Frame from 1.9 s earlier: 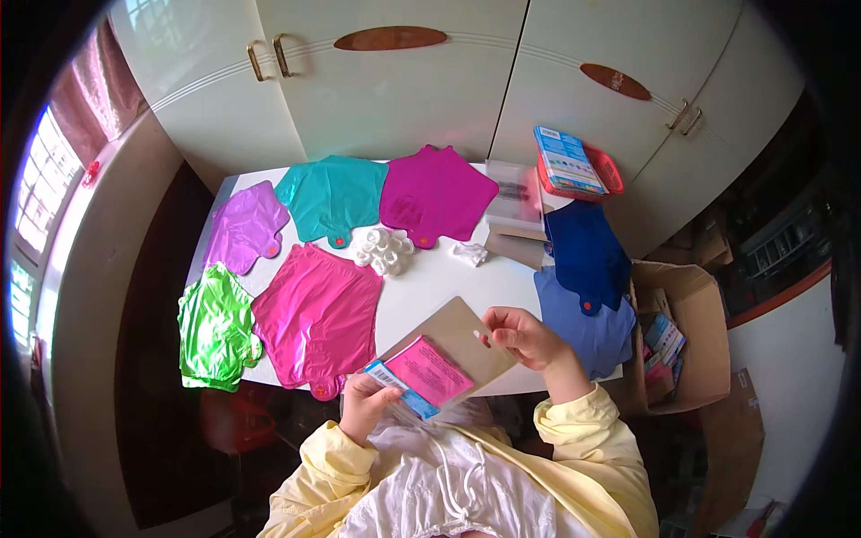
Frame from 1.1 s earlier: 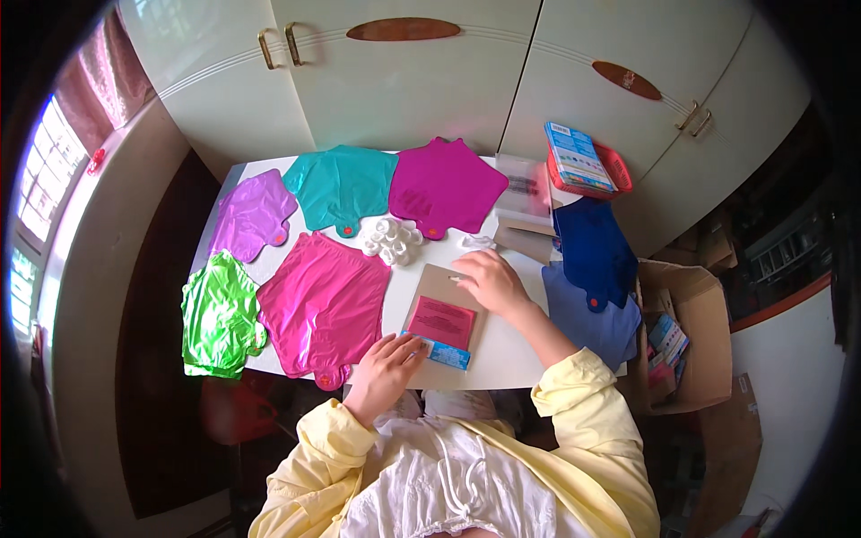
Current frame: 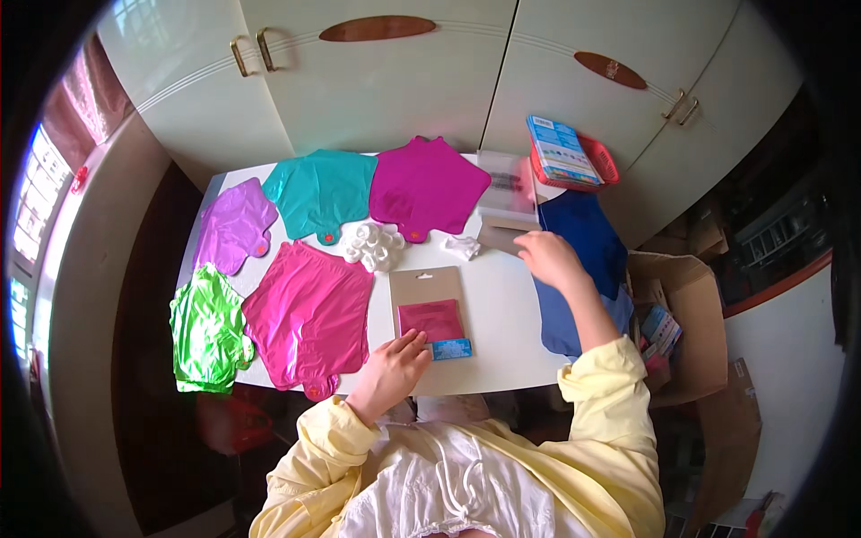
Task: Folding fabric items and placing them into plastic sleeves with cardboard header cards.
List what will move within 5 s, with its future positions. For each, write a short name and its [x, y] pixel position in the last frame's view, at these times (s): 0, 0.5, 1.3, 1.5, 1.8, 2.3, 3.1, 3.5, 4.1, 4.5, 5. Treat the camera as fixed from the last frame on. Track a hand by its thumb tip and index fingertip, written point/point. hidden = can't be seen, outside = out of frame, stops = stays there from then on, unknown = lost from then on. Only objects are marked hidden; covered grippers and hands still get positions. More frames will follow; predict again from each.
thin white straw: hidden hidden [453, 382] [449, 410] [456, 388] [464, 325] [461, 314] [460, 313] [459, 313] [457, 321] [455, 326]
left hand: [421, 361]/[422, 353] [426, 357]/[421, 352] [416, 358]/[422, 351] [415, 357]/[420, 351] [417, 361]/[422, 351] [419, 363]/[420, 357] [417, 366]/[416, 361] [449, 387]/[455, 372] [457, 382]/[459, 377] [328, 371]/[325, 371] [393, 391]/[394, 387]
right hand: [524, 250]/[517, 240] [507, 237]/[506, 236] [465, 438]/[453, 400] [456, 452]/[444, 413] [451, 423]/[454, 390] [458, 373]/[460, 347] [466, 363]/[459, 350] [477, 363]/[460, 349] [470, 371]/[459, 351] [468, 399]/[457, 361] [467, 393]/[469, 374]

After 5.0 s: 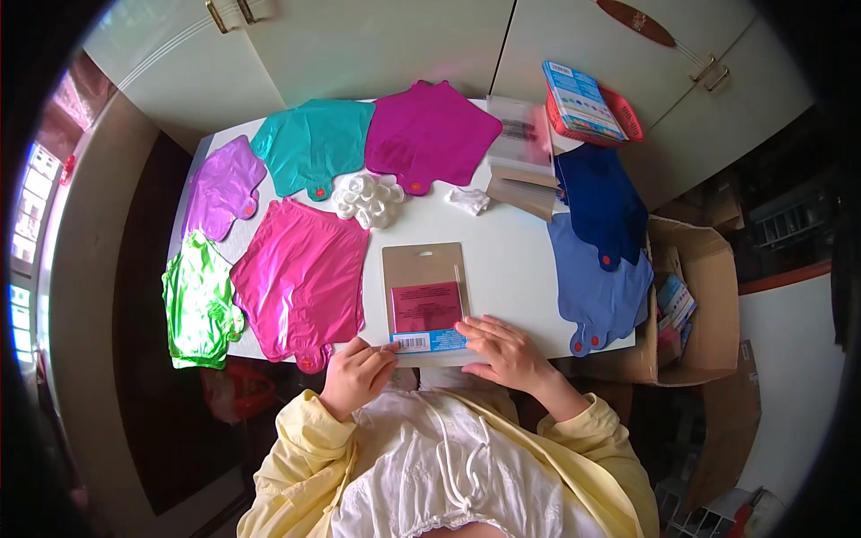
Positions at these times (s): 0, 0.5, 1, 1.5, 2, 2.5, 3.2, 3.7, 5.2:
packaged pink foil balloon with card: [425, 297] [425, 296] [431, 293] [496, 296] [697, 320] [692, 319] hidden hidden hidden
brown header card with blue printed front: hidden hidden hidden hidden hidden hidden hidden [557, 87] [581, 86]
left hand: [391, 361]/[391, 358] [395, 348]/[390, 348] [407, 342]/[388, 333] [437, 339]/[437, 330] [433, 333]/[446, 310] [351, 412]/[362, 400] [282, 382]/[281, 384] [287, 383]/[284, 377] [75, 197]/[72, 180]
right hand: [471, 363]/[473, 344] [465, 341]/[469, 336] [459, 332]/[474, 300] [511, 341]/[511, 344] [692, 335]/[686, 331] [605, 281]/[619, 254] [478, 257]/[477, 226] [315, 337]/[302, 310] [572, 107]/[583, 106]

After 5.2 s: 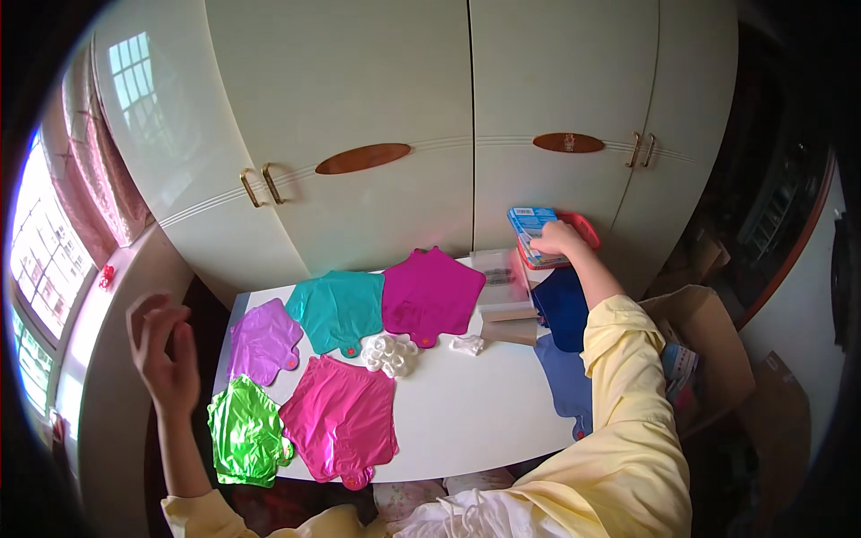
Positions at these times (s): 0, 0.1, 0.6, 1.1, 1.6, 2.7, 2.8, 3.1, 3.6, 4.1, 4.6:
brown header card with blue printed front: [534, 229] [532, 229] [491, 275] [461, 427] [476, 449] [416, 433] [420, 436] [411, 440] [381, 423] [411, 446] [416, 441]
brown header card with hang slot: hidden hidden [546, 236] [546, 236] [545, 233] [542, 237] [548, 236] [562, 237] [499, 401] [474, 407] [474, 407]
left hand: [180, 326]/[179, 313] [219, 356]/[220, 341] [339, 374]/[305, 320] [429, 429]/[432, 419] [429, 463]/[434, 458] [391, 450]/[392, 438] [387, 445]/[391, 431] [378, 452]/[385, 437] [356, 462]/[356, 445] [374, 458]/[383, 445] [385, 475]/[401, 456]
right hand: [535, 244]/[546, 238] [539, 242]/[544, 234] [535, 268]/[529, 259] [506, 418]/[491, 403] [564, 260]/[554, 239] [572, 250]/[569, 264] [572, 250]/[568, 261] [583, 251]/[580, 256] [542, 406]/[542, 417] [501, 422]/[500, 410] [497, 413]/[499, 409]

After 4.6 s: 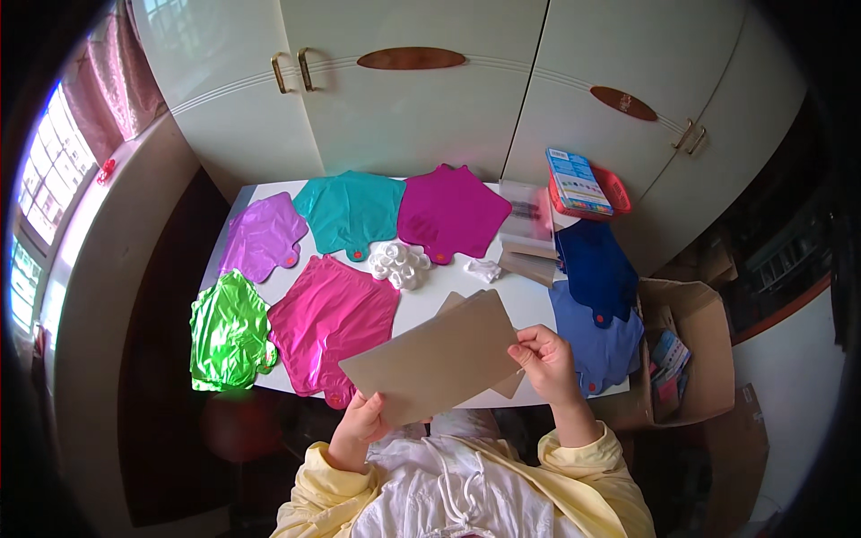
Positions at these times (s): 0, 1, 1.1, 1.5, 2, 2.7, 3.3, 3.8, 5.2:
brown header card with blue printed front: [433, 359] [427, 363] [424, 363] [427, 371] [440, 382] [444, 376] [330, 417] [272, 464] [254, 461]
left hand: [377, 396]/[398, 377] [387, 398]/[387, 378] [386, 398]/[386, 377] [392, 405]/[391, 382] [399, 394]/[391, 378] [402, 396]/[411, 381] [313, 451]/[314, 443] [271, 492]/[272, 489] [258, 489]/[248, 477]
right hand: [509, 347]/[511, 343] [515, 364]/[519, 362] [517, 368]/[516, 368] [499, 367]/[515, 326] [480, 381]/[483, 354] [492, 365]/[485, 353] [380, 387]/[379, 373] [280, 429]/[284, 423] [259, 424]/[255, 429]

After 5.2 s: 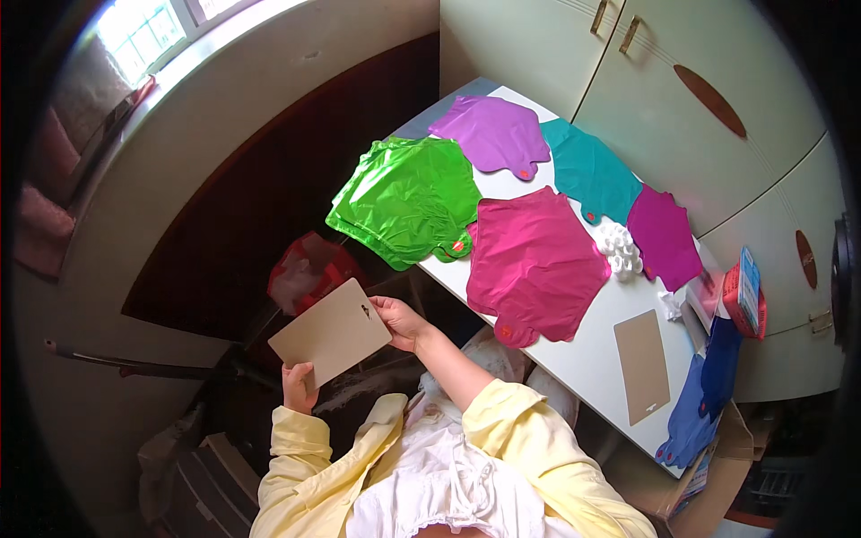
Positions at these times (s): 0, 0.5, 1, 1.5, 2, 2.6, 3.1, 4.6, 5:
brown header card with blue printed front: [330, 334] [317, 328] [471, 311] [623, 373] [620, 379] [628, 383] [624, 389] [627, 397] [625, 402]
brown header card with hang slot: [642, 367] [642, 367] [642, 367] [642, 367] [642, 367] [633, 376] [626, 385] [633, 390] [628, 372]
left hand: [309, 364]/[306, 345] [296, 364]/[291, 347] [416, 342]/[416, 314] [599, 362]/[613, 344] [599, 366]/[597, 340] [608, 360]/[620, 337] [590, 368]/[598, 356] [585, 374]/[600, 353] [588, 381]/[590, 367]
right hand: [367, 301]/[358, 303] [377, 310]/[375, 311] [534, 401]/[543, 379] [605, 445]/[620, 434] [622, 443]/[623, 437] [639, 424]/[637, 423] [639, 415]/[641, 409] [635, 430]/[640, 419] [634, 429]/[638, 420]

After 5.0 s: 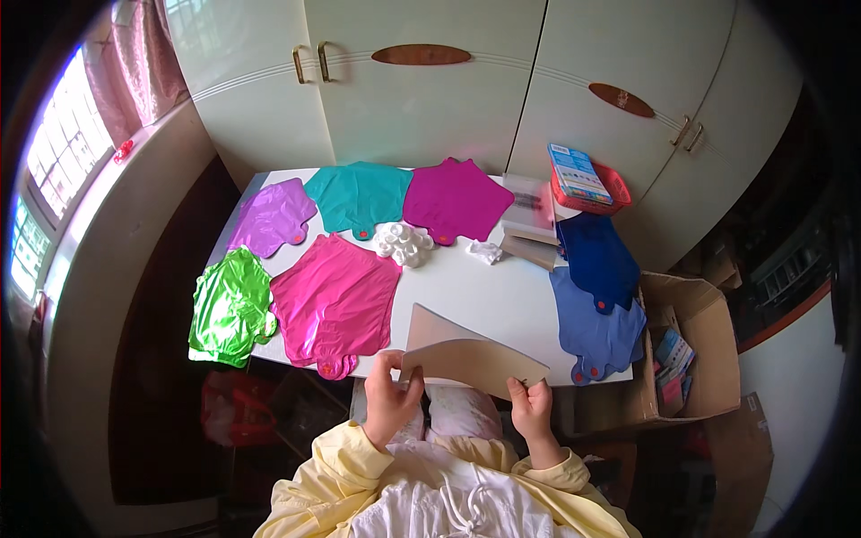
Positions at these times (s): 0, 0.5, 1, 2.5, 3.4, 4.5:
brown header card with blue printed front: [474, 363] [466, 381] [459, 375] [467, 379] [468, 364] [490, 332]
brown header card with hang slot: [464, 336] [462, 353] [452, 336] [453, 342] [445, 324] [443, 377]
left hand: [417, 369]/[404, 357] [423, 358]/[424, 320] [390, 362]/[411, 345] [407, 350]/[408, 362] [400, 337]/[398, 320] [392, 355]/[382, 326]
right hand: [510, 378]/[511, 368] [468, 412]/[470, 402] [492, 397]/[492, 379] [494, 396]/[492, 379] [510, 362]/[509, 345] [470, 410]/[469, 392]

